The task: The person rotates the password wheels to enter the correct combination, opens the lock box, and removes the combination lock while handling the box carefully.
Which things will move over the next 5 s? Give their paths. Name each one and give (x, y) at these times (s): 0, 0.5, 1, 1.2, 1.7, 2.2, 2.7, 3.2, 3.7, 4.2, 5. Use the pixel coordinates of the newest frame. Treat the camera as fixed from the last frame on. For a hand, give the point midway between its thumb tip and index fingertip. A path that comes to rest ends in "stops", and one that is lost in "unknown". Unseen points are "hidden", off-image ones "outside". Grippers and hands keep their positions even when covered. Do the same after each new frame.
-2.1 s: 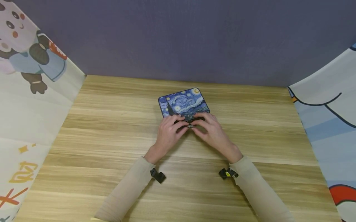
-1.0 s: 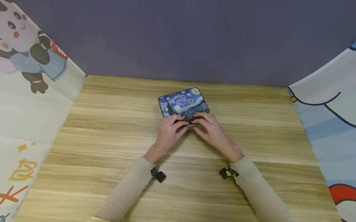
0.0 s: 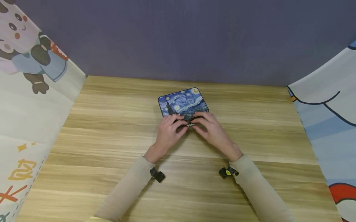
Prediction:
left hand: (189, 126) (186, 127) (186, 133) (186, 134) (189, 130) stops

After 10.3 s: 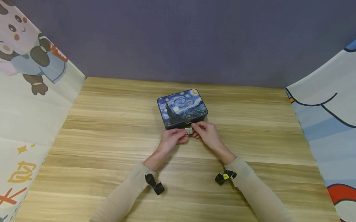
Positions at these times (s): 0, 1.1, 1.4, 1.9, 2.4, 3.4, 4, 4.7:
small metal combination padlock: (189, 130) (192, 131) (193, 131) (197, 132) (201, 132) (210, 134) (214, 133) (216, 132)
left hand: (188, 131) (191, 133) (192, 134) (195, 134) (198, 134) (207, 134) (213, 134) (215, 134)
right hand: (194, 126) (197, 127) (199, 128) (203, 128) (205, 130) (215, 132) (220, 131) (220, 132)

